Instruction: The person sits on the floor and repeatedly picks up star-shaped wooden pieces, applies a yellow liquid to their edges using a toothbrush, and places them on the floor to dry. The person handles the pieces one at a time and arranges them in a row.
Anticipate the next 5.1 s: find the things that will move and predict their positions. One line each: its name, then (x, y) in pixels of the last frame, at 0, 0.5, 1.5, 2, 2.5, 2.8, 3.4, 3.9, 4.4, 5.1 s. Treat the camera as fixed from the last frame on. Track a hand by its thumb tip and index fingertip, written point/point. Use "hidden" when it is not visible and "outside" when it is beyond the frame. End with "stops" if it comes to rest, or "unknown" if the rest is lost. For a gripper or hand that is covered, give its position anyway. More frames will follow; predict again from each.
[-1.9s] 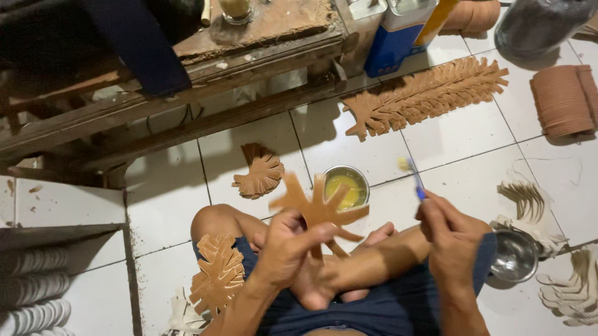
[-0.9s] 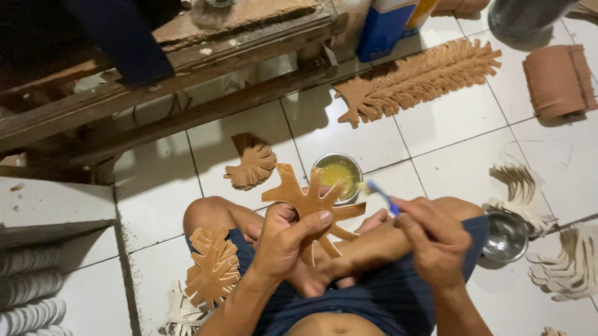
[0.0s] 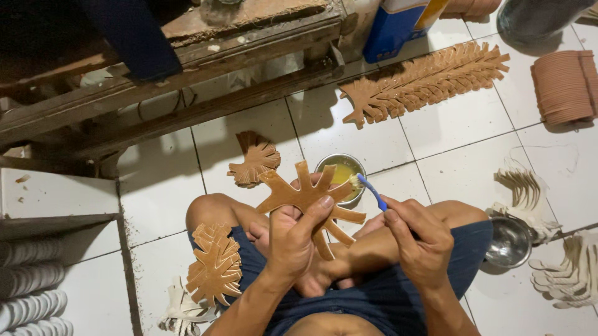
blue toothbrush: (380, 202) (397, 210) (443, 184) (391, 192) (378, 190) (373, 193) (429, 171) (358, 186) (391, 198) (373, 192)
tan star-shaped cutout: (307, 200) (305, 200) (286, 177) (298, 178) (308, 182) (295, 176) (284, 174) (270, 183) (299, 159) (303, 162)
left hand: (325, 201)/(324, 176) (322, 204)/(321, 176) (306, 181)/(307, 165) (318, 179)/(318, 160) (324, 181)/(333, 170) (317, 179)/(328, 171) (295, 175)/(312, 167) (289, 192)/(296, 187) (316, 164)/(320, 155) (316, 168)/(323, 160)
right hand: (390, 211)/(386, 194) (402, 217)/(395, 201) (449, 197)/(446, 184) (393, 202)/(390, 185) (364, 198)/(362, 199) (379, 204)/(374, 185) (426, 184)/(417, 172) (366, 195)/(366, 188) (398, 210)/(396, 193) (383, 202)/(380, 189)

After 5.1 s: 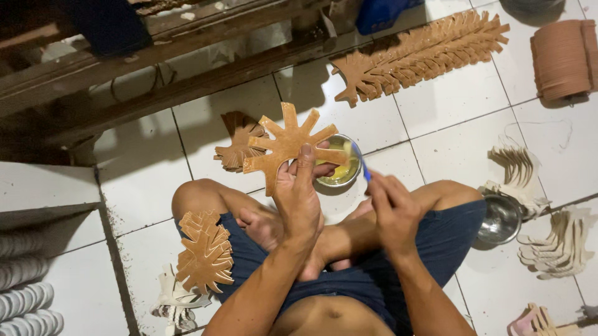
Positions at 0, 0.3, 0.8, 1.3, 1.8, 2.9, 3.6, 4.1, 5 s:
blue toothbrush: (366, 174) (424, 149) (412, 152) (404, 159) (401, 158) (339, 163) (455, 136) (371, 157) (391, 168)
tan star-shaped cutout: (292, 145) (311, 135) (351, 81) (346, 76) stops
tan star-shaped cutout: (240, 147) (240, 147) (240, 147) (240, 147) (240, 147) (247, 142) (292, 153) (312, 196) (322, 193)
left hand: (307, 149)/(313, 141) (306, 146)/(311, 148) (332, 99)/(336, 102) (330, 92)/(329, 94) (328, 90)/(329, 93) (249, 146)/(237, 143) (288, 147)/(289, 135) (320, 173)/(327, 152) (320, 175)/(330, 161)
right hand: (376, 183)/(374, 170) (426, 159)/(422, 152) (414, 163)/(411, 158) (406, 168)/(404, 164) (403, 168)/(400, 163) (344, 167)/(344, 162) (462, 151)/(461, 136) (376, 169)/(370, 151) (399, 178)/(395, 162)

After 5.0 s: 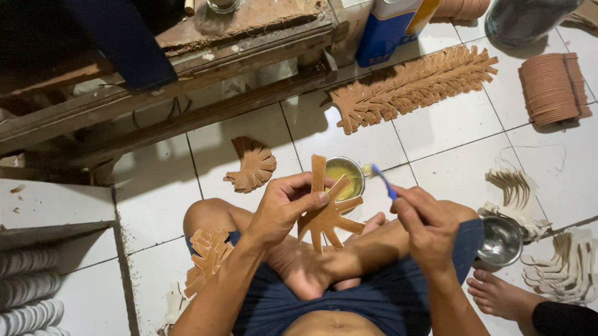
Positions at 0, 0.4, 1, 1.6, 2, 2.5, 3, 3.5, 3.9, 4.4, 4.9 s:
blue toothbrush: (391, 191) (381, 192) (405, 168) (376, 197) (375, 188) (402, 189) (373, 200) (380, 200) (372, 193) (373, 199) (371, 178)
tan star-shaped cutout: (325, 214) (323, 211) (322, 205) (316, 204) (321, 208) (317, 201) (312, 203) (310, 202) (307, 202) (309, 195) (290, 189)
left hand: (325, 198)/(333, 184) (322, 190)/(333, 179) (319, 193)/(328, 177) (314, 196)/(326, 183) (318, 198)/(333, 185) (322, 202)/(326, 179) (318, 204)/(329, 187) (317, 202)/(331, 184) (313, 198)/(324, 179) (318, 189)/(322, 168) (290, 187)/(297, 172)
right hand: (398, 201)/(394, 185) (386, 201)/(381, 183) (412, 177)/(407, 164) (385, 205)/(380, 191) (388, 200)/(383, 185) (412, 198)/(407, 185) (382, 210)/(377, 195) (387, 206)/(382, 190) (385, 204)/(379, 191) (381, 206)/(377, 191) (376, 183)/(372, 175)

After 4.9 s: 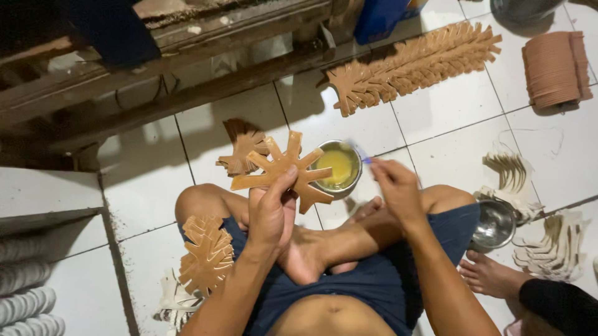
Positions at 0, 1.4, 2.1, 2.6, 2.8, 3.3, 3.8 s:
blue toothbrush: (368, 161) (392, 157) (369, 180) (380, 174) (369, 174) (371, 178) (391, 156)
tan star-shaped cutout: (285, 173) (310, 159) (290, 152) (289, 150) (296, 152) (298, 152) (298, 134)
left hand: (285, 171)/(292, 155) (316, 166)/(316, 144) (309, 155)/(313, 140) (308, 153)/(313, 139) (314, 156)/(319, 143) (317, 159)/(320, 146) (295, 144)/(301, 147)
right hand: (373, 166)/(369, 157) (401, 169)/(395, 164) (375, 189)/(371, 171) (385, 183)/(381, 168) (377, 187)/(373, 171) (379, 189)/(373, 176) (398, 165)/(391, 159)

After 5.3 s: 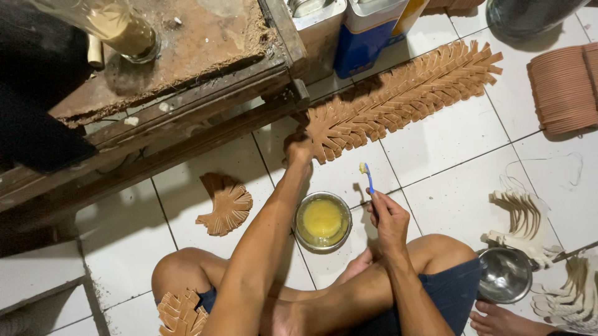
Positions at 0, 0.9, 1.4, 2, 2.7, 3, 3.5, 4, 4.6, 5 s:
blue toothbrush: (371, 188) (348, 205) (461, 204) (349, 248) (403, 207) (380, 260) (362, 238) (371, 265) (400, 214) (376, 252)
tan star-shaped cutout: (227, 208) (228, 198) (248, 211) outside (284, 333) (292, 322) (291, 335) (284, 309) (278, 302) (283, 295)
left hand: (311, 130)/(308, 132) (225, 188)/(221, 189) (245, 194)/(248, 188) (295, 281)/(305, 247) (291, 283)/(297, 245) (307, 279)/(316, 248) (309, 291)/(318, 257) (298, 269)/(309, 248) (294, 276)/(301, 244) (305, 276)/(312, 244)
right hand: (375, 197)/(369, 191) (356, 216)/(356, 207) (468, 220)/(465, 203) (361, 261)/(350, 242) (411, 220)/(405, 202) (391, 271)/(386, 252) (377, 251)/(371, 233) (382, 274)/(375, 256) (409, 226)/(402, 210) (389, 267)/(382, 247)

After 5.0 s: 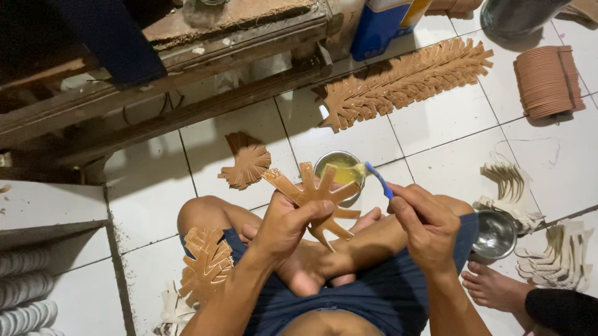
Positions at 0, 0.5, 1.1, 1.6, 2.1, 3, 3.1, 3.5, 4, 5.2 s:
blue toothbrush: (387, 190) (384, 196) (391, 199) (383, 198) (377, 170) (410, 181) (384, 183) (375, 178) (373, 189) (406, 160)
tan star-shaped cutout: (316, 200) (308, 195) (308, 198) (306, 187) (295, 184) (301, 164) (301, 164) (304, 167) (298, 160) (296, 126)
left hand: (326, 206)/(332, 185) (323, 197)/(330, 179) (323, 198)/(332, 178) (317, 184)/(318, 161) (297, 181)/(303, 156) (314, 169)/(313, 146) (315, 168)/(315, 146) (314, 171)/(316, 150) (317, 169)/(316, 150) (295, 135)/(295, 133)
right hand: (398, 202)/(393, 187) (391, 207)/(388, 189) (397, 207)/(392, 191) (390, 207)/(386, 193) (384, 181)/(383, 167) (417, 190)/(415, 176) (390, 193)/(388, 177) (386, 188)/(384, 174) (381, 199)/(377, 184) (410, 163)/(404, 158)

